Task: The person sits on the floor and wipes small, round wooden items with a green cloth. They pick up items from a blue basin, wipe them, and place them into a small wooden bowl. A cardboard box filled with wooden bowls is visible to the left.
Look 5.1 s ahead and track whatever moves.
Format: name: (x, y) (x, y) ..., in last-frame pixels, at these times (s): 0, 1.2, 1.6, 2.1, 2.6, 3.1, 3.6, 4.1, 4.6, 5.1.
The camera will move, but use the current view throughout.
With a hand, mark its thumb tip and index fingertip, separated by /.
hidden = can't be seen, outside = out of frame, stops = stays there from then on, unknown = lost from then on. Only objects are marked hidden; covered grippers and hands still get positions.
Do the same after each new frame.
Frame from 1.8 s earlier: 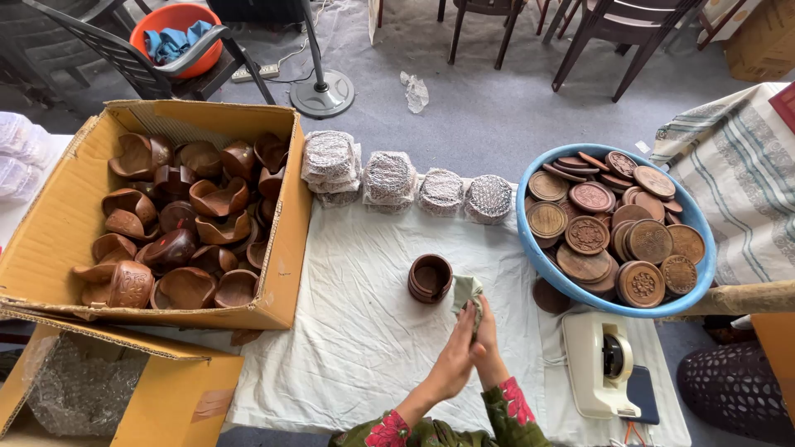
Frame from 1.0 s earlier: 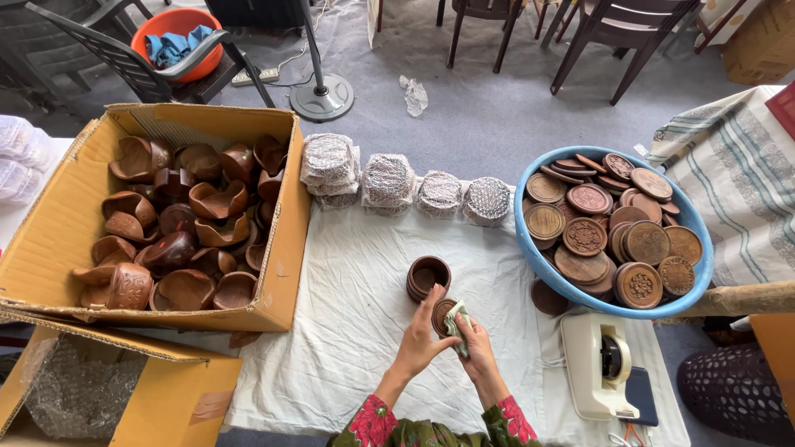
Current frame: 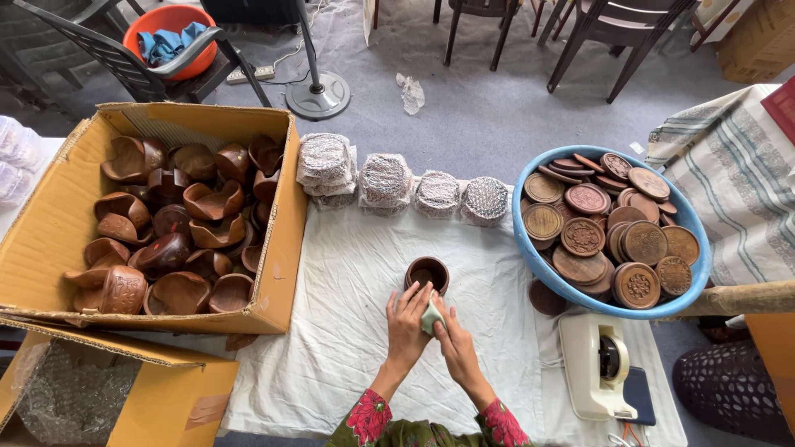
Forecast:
green cloth: (432, 317) (459, 329) (459, 329) (462, 328) (450, 340) stops
large brown wooden coasters: (579, 264) (579, 264) (579, 264) (579, 264) (579, 264) (580, 260) (579, 257) (578, 259) (654, 229) (630, 225)
left hand: (439, 322)/(430, 283) (441, 295)/(414, 261) (448, 292)/(420, 282) (429, 313)/(424, 298) (436, 331)/(442, 327) stops
right hand: (438, 323)/(436, 298) (464, 332)/(466, 321) (463, 332)/(465, 321) (466, 325)/(465, 322) (518, 294)/(520, 285) (560, 262)/(564, 250) (575, 257)/(600, 250) (567, 265)/(600, 246) (642, 238)/(676, 228) (600, 249)/(631, 227)

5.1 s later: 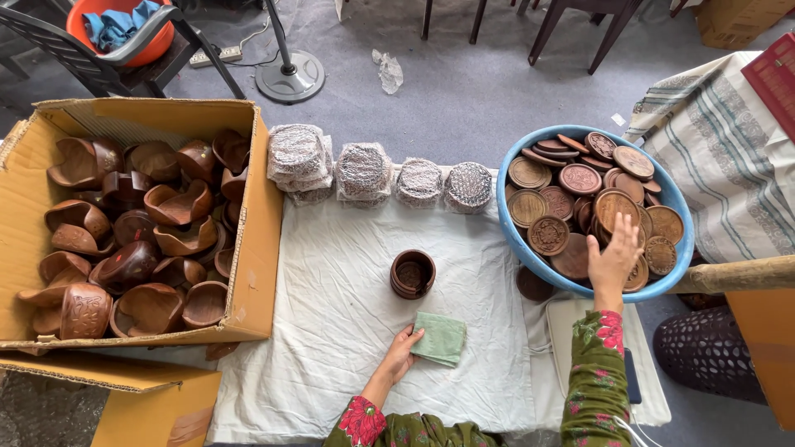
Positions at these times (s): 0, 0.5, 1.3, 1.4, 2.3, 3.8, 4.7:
green cloth: (439, 338) (440, 339) (440, 338) (440, 339) (440, 337) (505, 345) (415, 315)
small round wooden coaster: hidden hidden hidden hidden (501, 267) (456, 325) hidden
large brown wooden coasters: (617, 212) (632, 224) (637, 227) (640, 229) (660, 262) stops
left hand: (422, 329)/(430, 325) (423, 329)/(431, 325) (423, 328)/(431, 324) (424, 329)/(432, 323) (424, 328)/(431, 322) (454, 331)/(452, 323) (415, 319)/(441, 302)
right hand: (587, 237)/(618, 214) (584, 226)/(602, 216) (584, 218)/(590, 208) (575, 218)/(587, 210) (496, 277)/(496, 260) (534, 331)/(510, 307) (409, 336)/(414, 293)

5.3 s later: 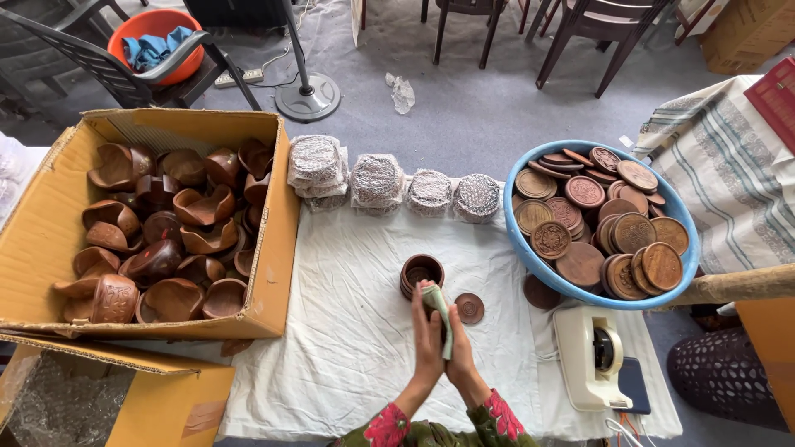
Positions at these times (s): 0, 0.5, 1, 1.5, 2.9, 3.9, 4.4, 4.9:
green cloth: (439, 315) (441, 331) (421, 324) (412, 326) (467, 331) (471, 347) (470, 346) (487, 350)
small round wooden coaster: hidden (427, 337) hidden hidden (453, 341) (420, 279) stops
left hand: (436, 313)/(419, 285) (403, 296)/(430, 283) (404, 298)/(433, 284) (412, 294)/(425, 276) (450, 343)/(450, 322) (413, 279)/(407, 275) (430, 302)/(421, 280) (477, 328)/(467, 290)
right hand: (453, 308)/(434, 291) (442, 323)/(436, 309) (414, 347)/(410, 314) (419, 338)/(420, 301) (473, 323)/(460, 321) (478, 330)/(467, 337) (476, 330)/(466, 336) (504, 330)/(484, 325)

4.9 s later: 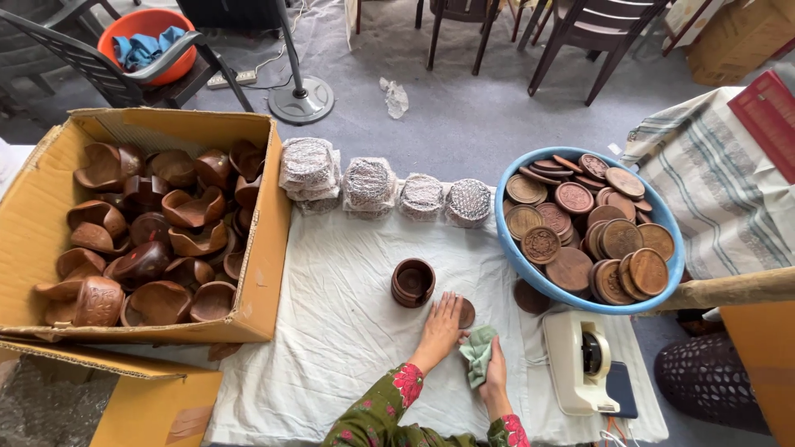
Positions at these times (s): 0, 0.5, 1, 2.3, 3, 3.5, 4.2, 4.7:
green cloth: (478, 354) (467, 357) (448, 335) (433, 317) (444, 334) (408, 332) (415, 339) (434, 332)
small round wooden coaster: (461, 313) (461, 347) (439, 339) hidden (429, 341) hidden hidden hidden
left hand: (468, 332)/(459, 294) (460, 358)/(466, 332) (422, 317)/(453, 312) (469, 345)/(452, 305) (404, 309)/(427, 297) (401, 316)/(430, 303) (401, 314)/(422, 300) (433, 326)/(420, 300)
right hand: (495, 334)/(476, 328) (480, 334)/(469, 330) (442, 332)/(457, 316) (462, 323)/(432, 302) (441, 327)/(434, 323) (403, 352)/(404, 317) (414, 349)/(422, 315) (432, 335)/(435, 315)

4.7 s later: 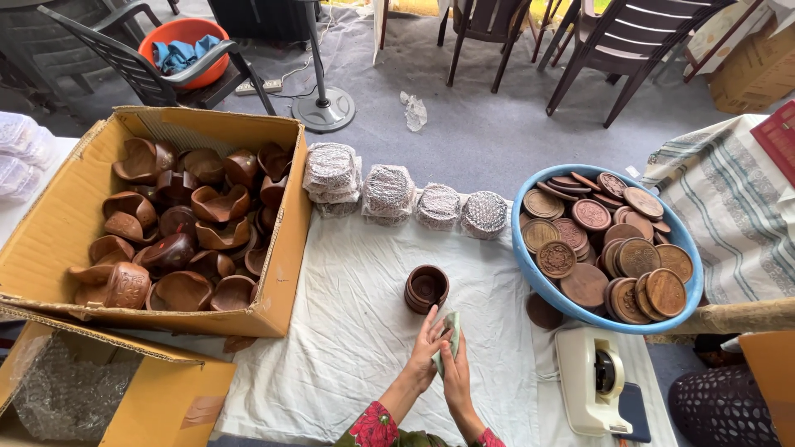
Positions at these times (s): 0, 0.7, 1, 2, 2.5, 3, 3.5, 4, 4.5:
green cloth: (448, 340) (430, 333) (431, 346) (440, 341) (465, 343) (449, 318) (457, 350) (455, 353) (478, 348)
small round wooden coaster: hidden hidden hidden hidden (451, 350) (447, 356) (443, 363) (439, 364) (423, 335)
left hand: (447, 334)/(436, 307) (419, 318)/(451, 310) (405, 310)/(436, 301) (419, 326)/(441, 311) (434, 324)/(433, 305) (435, 325)/(449, 312) (448, 374)/(449, 349) (446, 383)/(445, 348) (436, 352)/(416, 311)
right hand: (447, 343)/(450, 323) (429, 345)/(435, 314) (428, 357)/(436, 323) (448, 335)/(446, 312) (463, 336)/(460, 326) (456, 329)/(455, 311) (455, 342)/(450, 334) (451, 346)/(449, 339) (480, 346)/(483, 337)

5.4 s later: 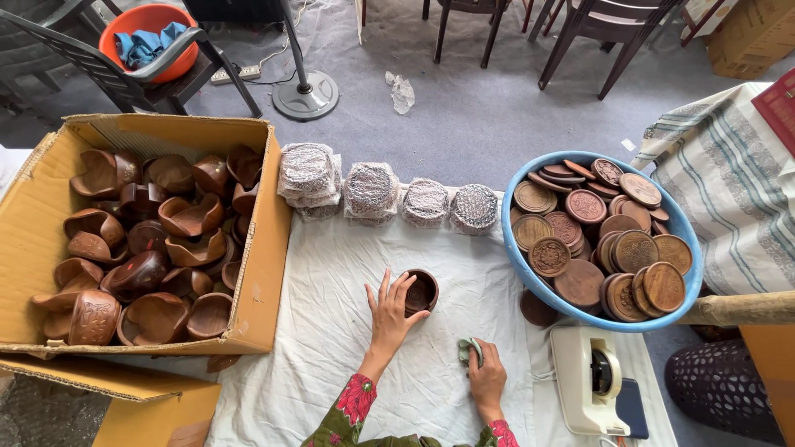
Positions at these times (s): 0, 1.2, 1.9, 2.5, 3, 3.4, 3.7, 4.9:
green cloth: (468, 351) (440, 357) (426, 349) (428, 347) (427, 347) (428, 347) (423, 345) (448, 326)
small round wooden coaster: hidden hidden hidden hidden hidden hidden (571, 234) (416, 352)
left hand: (428, 314)/(412, 276) (433, 354)/(432, 352) (421, 349)/(423, 351) (422, 347)/(423, 350) (420, 347)/(424, 349) (422, 347)/(425, 350) (419, 345)/(416, 338) (396, 328)/(421, 317)
right hand: (472, 347)/(474, 339) (471, 338)/(463, 330) (554, 281)/(557, 295) (594, 246)/(595, 244) (584, 251)/(604, 249) (589, 242)/(605, 245) (581, 232)/(588, 237) (452, 343)/(455, 324)

